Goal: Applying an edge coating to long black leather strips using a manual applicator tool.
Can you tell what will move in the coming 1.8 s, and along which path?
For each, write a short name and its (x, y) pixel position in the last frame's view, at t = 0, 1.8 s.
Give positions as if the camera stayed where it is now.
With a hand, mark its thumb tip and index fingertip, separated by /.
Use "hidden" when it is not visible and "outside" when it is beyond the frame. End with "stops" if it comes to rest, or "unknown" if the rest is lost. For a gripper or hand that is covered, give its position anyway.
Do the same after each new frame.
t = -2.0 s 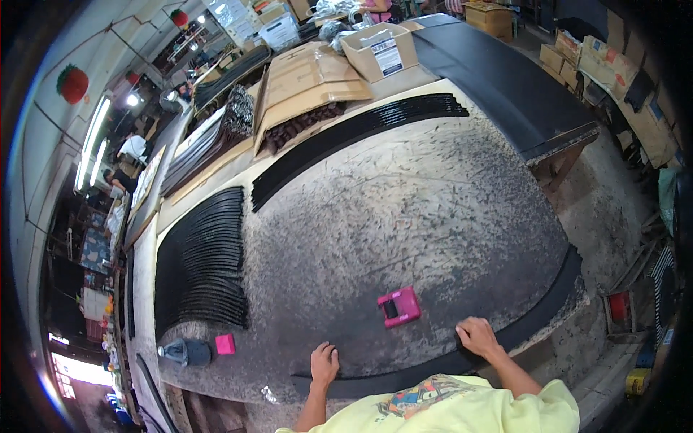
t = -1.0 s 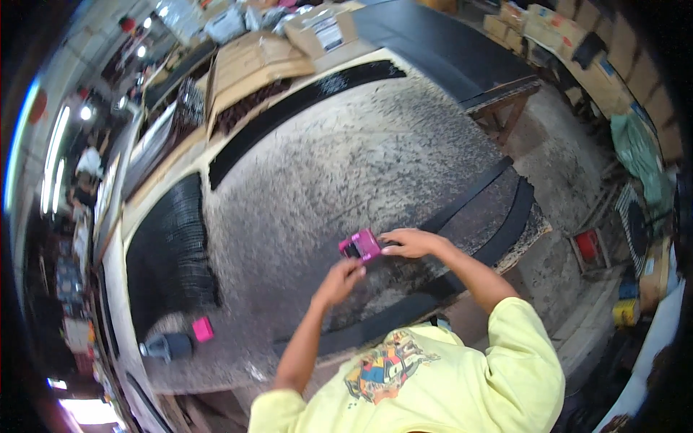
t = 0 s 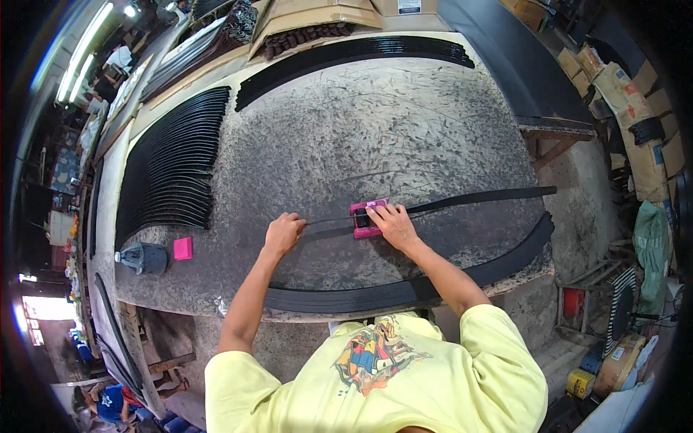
long black leather strip: (409, 211) (258, 233)
left hand: (303, 229)/(307, 225) (163, 301)/(160, 299)
right hand: (378, 221)/(368, 208) (430, 183)/(411, 172)

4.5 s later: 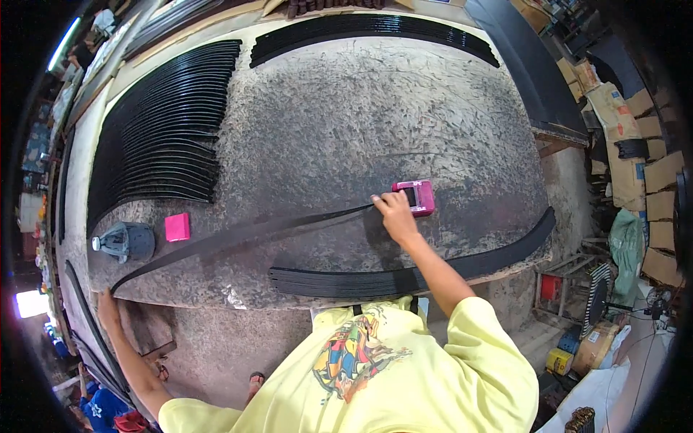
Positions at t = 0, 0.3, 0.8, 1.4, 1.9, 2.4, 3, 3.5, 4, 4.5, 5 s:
long black leather strip: (240, 234) (284, 190) (418, 78) (412, 77) (397, 67) (397, 55) (397, 42) (414, 40) (395, 37) (379, 38) (355, 41)
left hand: (107, 298)/(105, 288) (105, 282)/(105, 273) (291, 113)/(282, 109) (285, 148)/(282, 142) (365, 88)/(361, 75) unknown
right hand: (385, 209)/(374, 196) (397, 195)/(390, 184) (483, 132)/(482, 125) (489, 135)/(491, 138) (419, 92)/(422, 80) unknown

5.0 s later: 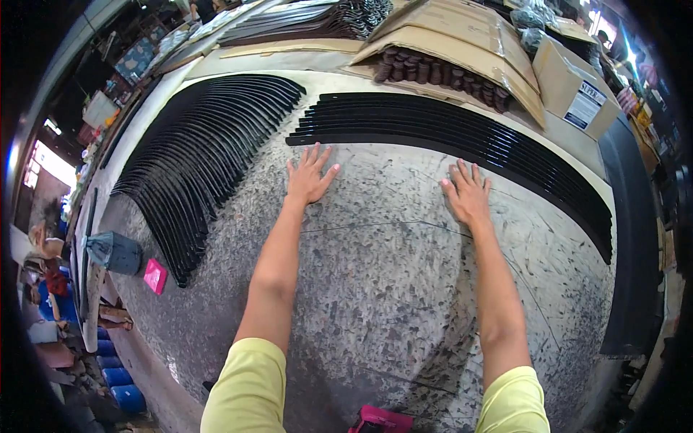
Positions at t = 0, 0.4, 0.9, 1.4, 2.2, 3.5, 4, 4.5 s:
long black leather strip: (455, 152) (487, 159) (495, 161) stops
long black leather strip: hidden hidden hidden outside outside (441, 429) (377, 403) (247, 325)
right hand: (447, 182)/(456, 167) (503, 192)/(523, 186) (481, 286)/(500, 269) outside outside/(442, 424) (396, 421)/(394, 408) (403, 422)/(396, 412) (400, 425)/(393, 414)

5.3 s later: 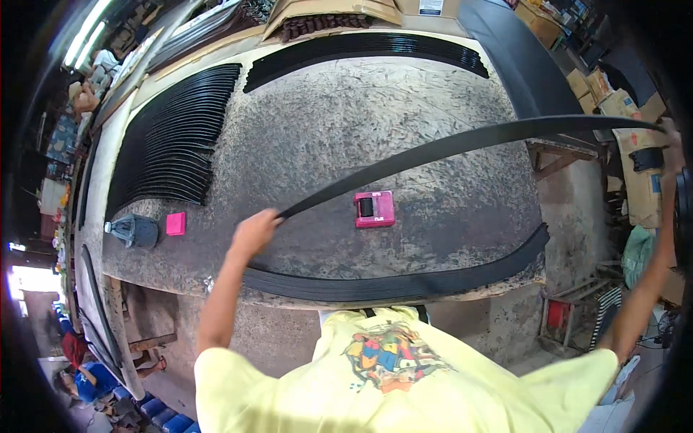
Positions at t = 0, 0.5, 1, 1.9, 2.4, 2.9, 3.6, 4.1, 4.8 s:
long black leather strip: (476, 139) (544, 149) (515, 187) (331, 215) (219, 237) (273, 185) (374, 108) (385, 110) (361, 67)
left hand: (247, 236)/(241, 235) (394, 184)/(388, 179) (366, 204)/(365, 197) (196, 265)/(199, 258) (114, 289)/(114, 283) (132, 259)/(132, 254) (264, 168)/(266, 174) (283, 167)/(277, 157) (343, 88)/(336, 76)

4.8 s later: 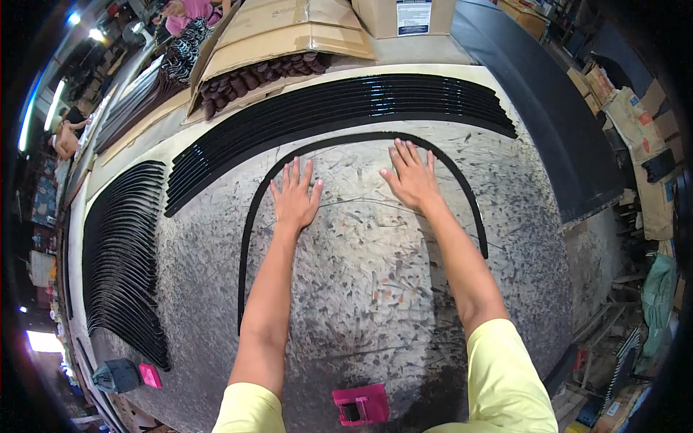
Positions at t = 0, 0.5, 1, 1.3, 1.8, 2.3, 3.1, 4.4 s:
long black leather strip: (344, 140) (343, 129) (346, 126) (340, 128) (353, 127) (341, 133) (315, 137) (344, 127)
right hand: (383, 171)/(394, 147) (412, 154)/(421, 136) (478, 150)/(488, 140) (508, 144)/(527, 142) (503, 147)/(525, 146) (317, 174)/(314, 156) (317, 167)/(321, 146) (488, 150)/(499, 143)

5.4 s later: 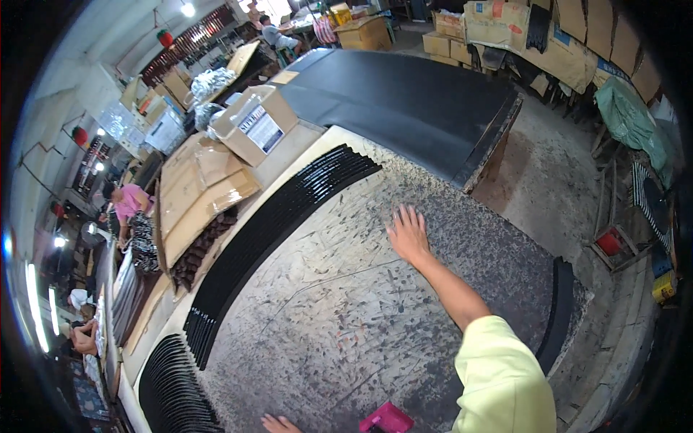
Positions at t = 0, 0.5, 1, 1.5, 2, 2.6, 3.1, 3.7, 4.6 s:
long black leather strip: hidden (459, 425) outside (426, 406) (415, 396) (422, 394) (403, 401) outside outside
left hand: (284, 416)/(266, 413) outside outside outside (388, 412)/(388, 405) outside outside outside outside
right hand: (390, 229)/(396, 212) (466, 406)/(464, 388) (458, 404)/(469, 396) (416, 416)/(408, 393) (410, 402)/(396, 399) (401, 410)/(384, 409) stops

